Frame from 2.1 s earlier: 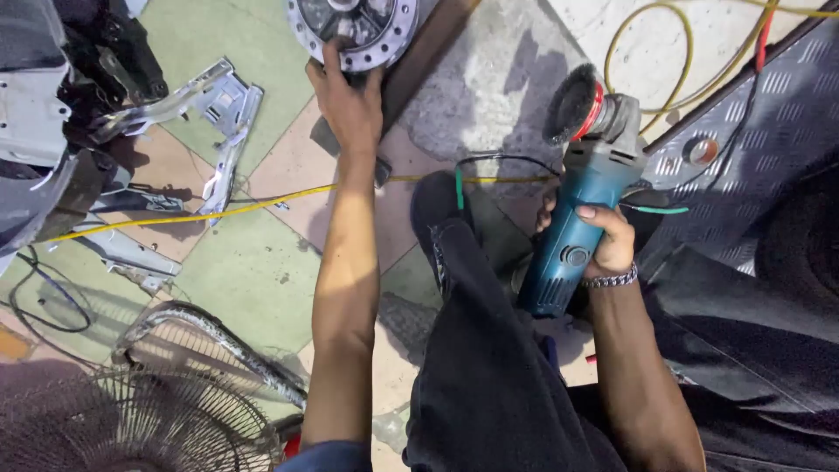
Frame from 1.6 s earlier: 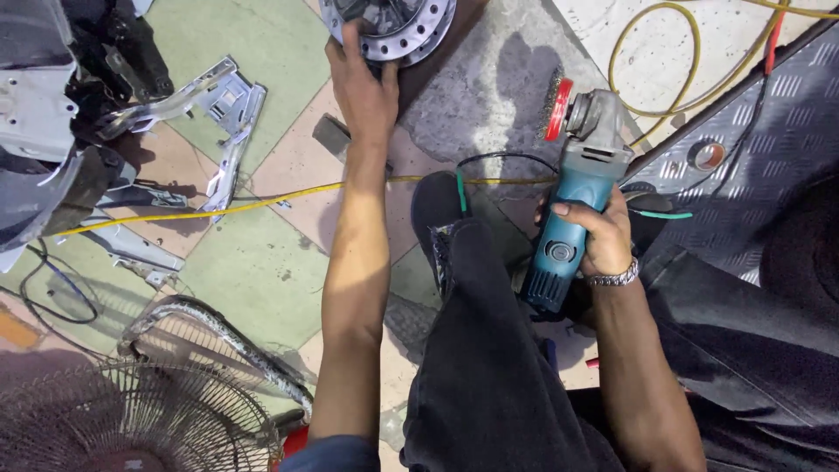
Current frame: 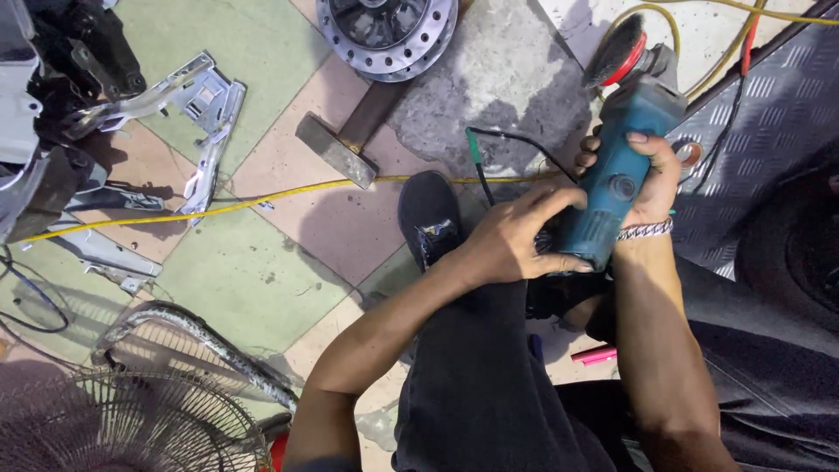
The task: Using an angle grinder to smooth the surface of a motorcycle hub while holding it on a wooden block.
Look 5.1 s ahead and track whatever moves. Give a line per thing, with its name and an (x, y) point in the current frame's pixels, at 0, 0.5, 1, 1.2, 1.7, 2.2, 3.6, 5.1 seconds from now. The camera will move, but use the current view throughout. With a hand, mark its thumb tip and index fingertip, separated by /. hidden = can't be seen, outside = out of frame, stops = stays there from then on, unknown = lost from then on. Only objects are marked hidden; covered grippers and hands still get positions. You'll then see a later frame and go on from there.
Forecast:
teal angle grinder with red wire brush: (624, 155) (564, 133) (519, 123) (521, 122) (497, 111) (515, 98) (535, 59) (522, 119)
silver motorcycle wheel hub: (387, 26) (393, 19) (398, 13) (399, 11) (403, 20) (409, 17) (407, 14) (423, 30)
right hand: (623, 144)/(607, 122) (539, 166)/(567, 116) (520, 165)/(536, 97) (522, 163)/(535, 96) (504, 150)/(516, 77) (510, 139)/(529, 64) (530, 110)/(547, 41) (522, 159)/(543, 94)

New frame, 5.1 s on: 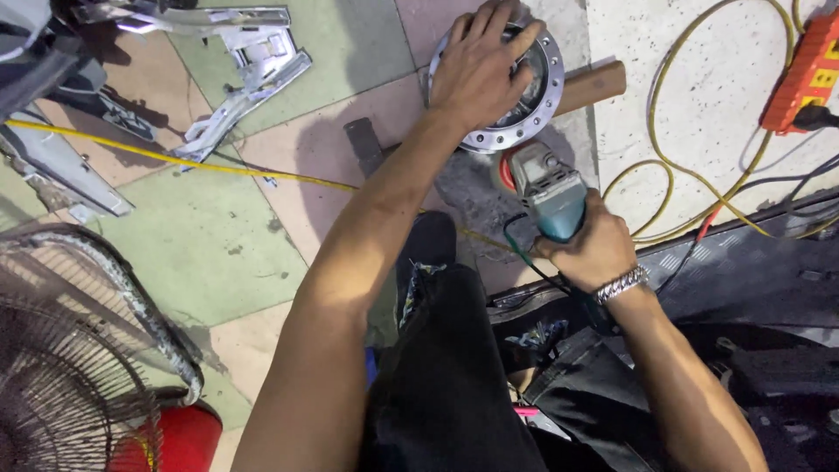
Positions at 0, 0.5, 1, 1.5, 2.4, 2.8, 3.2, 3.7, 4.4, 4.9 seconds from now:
teal angle grinder with red wire brush: (558, 212) (546, 202) (537, 202) (526, 205) (519, 208) (517, 210) (540, 228) (558, 207) (579, 193) (550, 199)
left hand: (524, 66)/(537, 22) (525, 55)/(529, 17) (525, 48)/(519, 27) stops
right hand: (545, 245)/(582, 202) (533, 235)/(570, 191) (515, 233)/(556, 196) (504, 232)/(546, 199) (499, 238)/(539, 206) (491, 236)/(547, 214) (512, 257)/(549, 226) (535, 238)/(574, 201) (554, 226)/(594, 180) (530, 234)/(566, 189)

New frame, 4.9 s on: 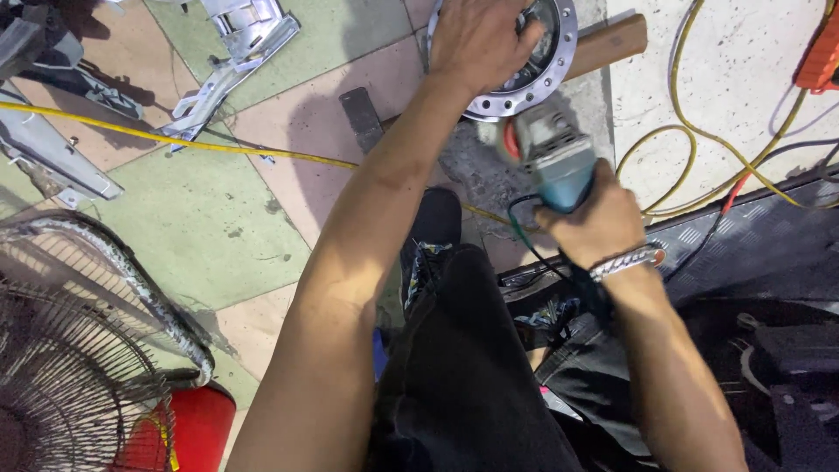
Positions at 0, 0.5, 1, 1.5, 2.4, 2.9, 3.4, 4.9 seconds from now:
teal angle grinder with red wire brush: (564, 181) (589, 168) (583, 200) (585, 185) (595, 165) (595, 167) (584, 169) (580, 175)
left hand: (535, 24)/(530, 2) (536, 25)/(532, 6) (537, 28)/outside (535, 30)/(536, 5) (535, 31)/(533, 8) (532, 30)/(531, 6) (533, 23)/(530, 2) (535, 30)/outside
right hand: (543, 218)/(580, 171) (568, 206)/(607, 162) (559, 232)/(595, 183) (561, 220)/(601, 166) (578, 208)/(612, 157) (572, 205)/(608, 155) (555, 206)/(594, 165) (562, 213)/(602, 168)

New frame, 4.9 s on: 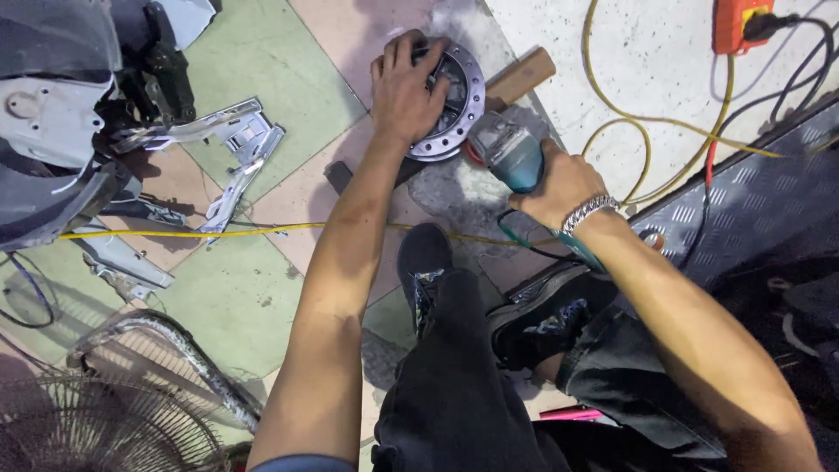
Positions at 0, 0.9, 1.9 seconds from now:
teal angle grinder with red wire brush: (520, 168) (546, 191) (515, 187)
silver motorcycle wheel hub: (430, 100) (396, 130) (418, 110)
left hand: (441, 79)/(443, 37) (418, 120)/(403, 76) (438, 82)/(408, 66)
right hand: (517, 203)/(539, 156) (533, 223)/(559, 182) (509, 221)/(526, 171)

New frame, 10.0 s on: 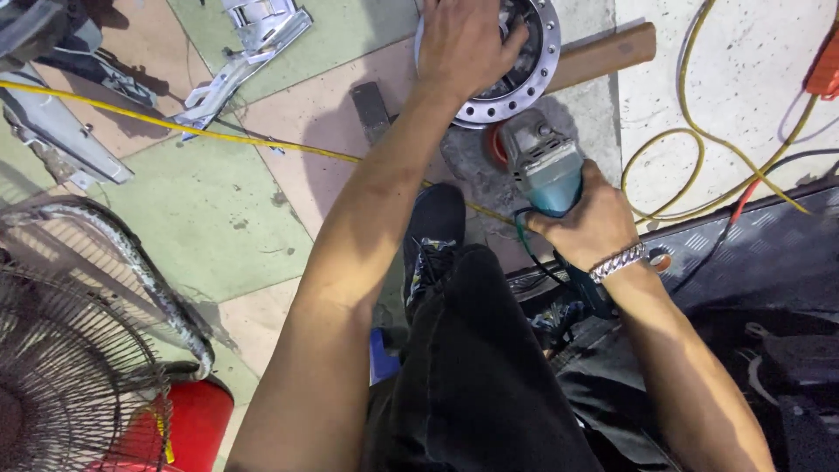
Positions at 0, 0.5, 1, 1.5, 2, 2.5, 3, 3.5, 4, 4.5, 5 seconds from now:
teal angle grinder with red wire brush: (554, 187) (561, 181) (585, 187) (562, 178) (562, 192) (541, 187) (556, 205) (557, 177) (575, 164) (560, 172) (568, 170)
right hand: (537, 222)/(575, 172) (541, 217)/(579, 161) (562, 225)/(598, 179) (538, 219)/(577, 169) (544, 227)/(578, 178) (523, 227)/(559, 182) (532, 235)/(576, 201) (536, 215)/(571, 171) (549, 202)/(586, 157) (539, 208)/(579, 165) (544, 214)/(582, 170)

